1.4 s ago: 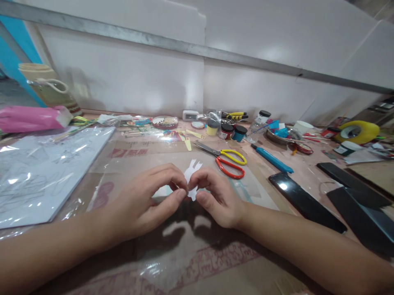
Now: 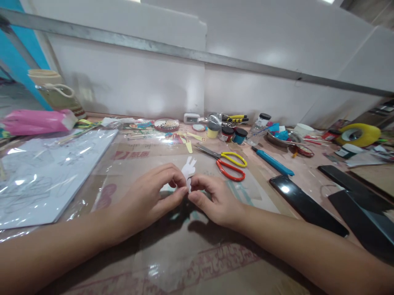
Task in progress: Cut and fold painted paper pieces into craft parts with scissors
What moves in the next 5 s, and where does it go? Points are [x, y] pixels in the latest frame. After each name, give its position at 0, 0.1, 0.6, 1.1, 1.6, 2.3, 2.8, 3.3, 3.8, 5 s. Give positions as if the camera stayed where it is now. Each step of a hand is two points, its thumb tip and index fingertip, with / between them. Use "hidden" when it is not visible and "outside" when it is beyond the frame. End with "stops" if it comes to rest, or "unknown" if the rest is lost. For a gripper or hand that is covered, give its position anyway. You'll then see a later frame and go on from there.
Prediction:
white paper cutout: [189, 172] [189, 172] [186, 168] [185, 168] [186, 169] [189, 162] [187, 168] [185, 173] [186, 173] [191, 163]
left hand: [183, 188]/[182, 192] [183, 187]/[182, 191] [175, 163]/[169, 171] [172, 157]/[168, 165] [170, 161]/[175, 173] [182, 178]/[176, 178] [174, 174]/[169, 180] [166, 155]/[162, 163] [177, 168]/[176, 153] [207, 235]/[204, 239]
right hand: [186, 193]/[191, 193] [187, 190]/[191, 199] [196, 174]/[197, 184] [200, 164]/[201, 178] [186, 174]/[189, 183] [187, 175]/[189, 183] [192, 173]/[202, 180] [195, 176]/[203, 180] [193, 177]/[197, 181] [197, 160]/[201, 169]

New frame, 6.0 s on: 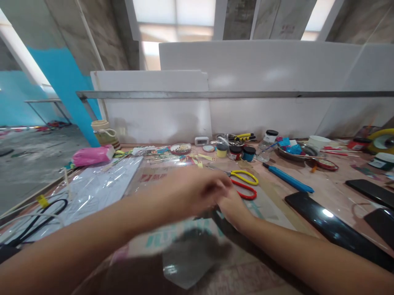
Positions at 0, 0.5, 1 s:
white paper cutout: [187, 162] [180, 141] hidden
left hand: [224, 194]/[229, 188] [174, 145]/[171, 148] [158, 146]/[156, 142]
right hand: [203, 184]/[209, 194] [199, 183]/[200, 188] [197, 194]/[197, 194]

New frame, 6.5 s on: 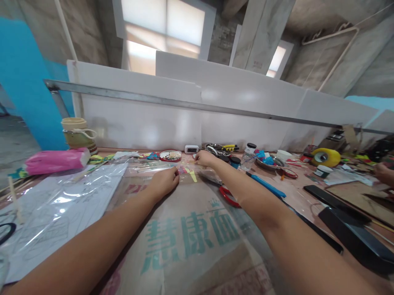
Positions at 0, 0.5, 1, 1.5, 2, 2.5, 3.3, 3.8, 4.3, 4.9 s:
yellow paper strip with red pattern: hidden [195, 190] [206, 228] [206, 231] [205, 232] [206, 213] [206, 217] [206, 216] [206, 218] [205, 220]
right hand: [192, 159]/[194, 155] [186, 179]/[191, 183] [200, 214]/[198, 215] [200, 219]/[201, 219] [198, 221]/[202, 222] [202, 204]/[204, 203] [200, 210]/[204, 208] [200, 208]/[204, 207] [199, 210]/[203, 209] [198, 211]/[202, 210]

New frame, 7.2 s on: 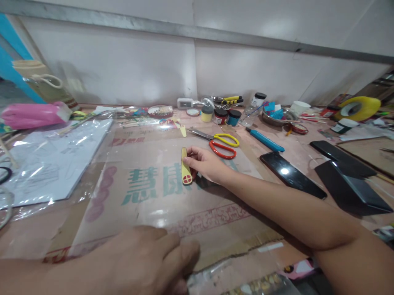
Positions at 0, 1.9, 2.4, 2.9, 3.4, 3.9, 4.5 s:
yellow paper strip with red pattern: [186, 168] [185, 168] [185, 168] [186, 166] [177, 180] [164, 200] [163, 211]
small clear plastic sheet: hidden hidden hidden hidden [166, 213] [166, 220] [168, 231]
right hand: [181, 160]/[183, 159] [180, 161]/[183, 160] [179, 161]/[183, 160] [179, 158]/[184, 157] [170, 169]/[178, 171] [160, 190]/[163, 175] [164, 199]/[160, 193]

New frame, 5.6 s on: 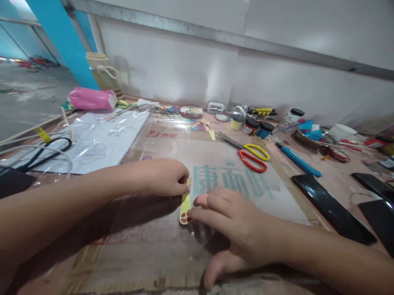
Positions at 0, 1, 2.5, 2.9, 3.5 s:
yellow paper strip with red pattern: [185, 204] [194, 188] [188, 198] [188, 200] [195, 201]
small clear plastic sheet: [198, 223] [206, 219] [202, 215] [203, 217] [205, 229]
left hand: [187, 188]/[179, 192] [197, 171]/[205, 197] [196, 184]/[202, 167] [198, 185]/[202, 167] [206, 184]/[206, 185]
right hand: [198, 278]/[190, 219] [220, 226]/[199, 210] unknown

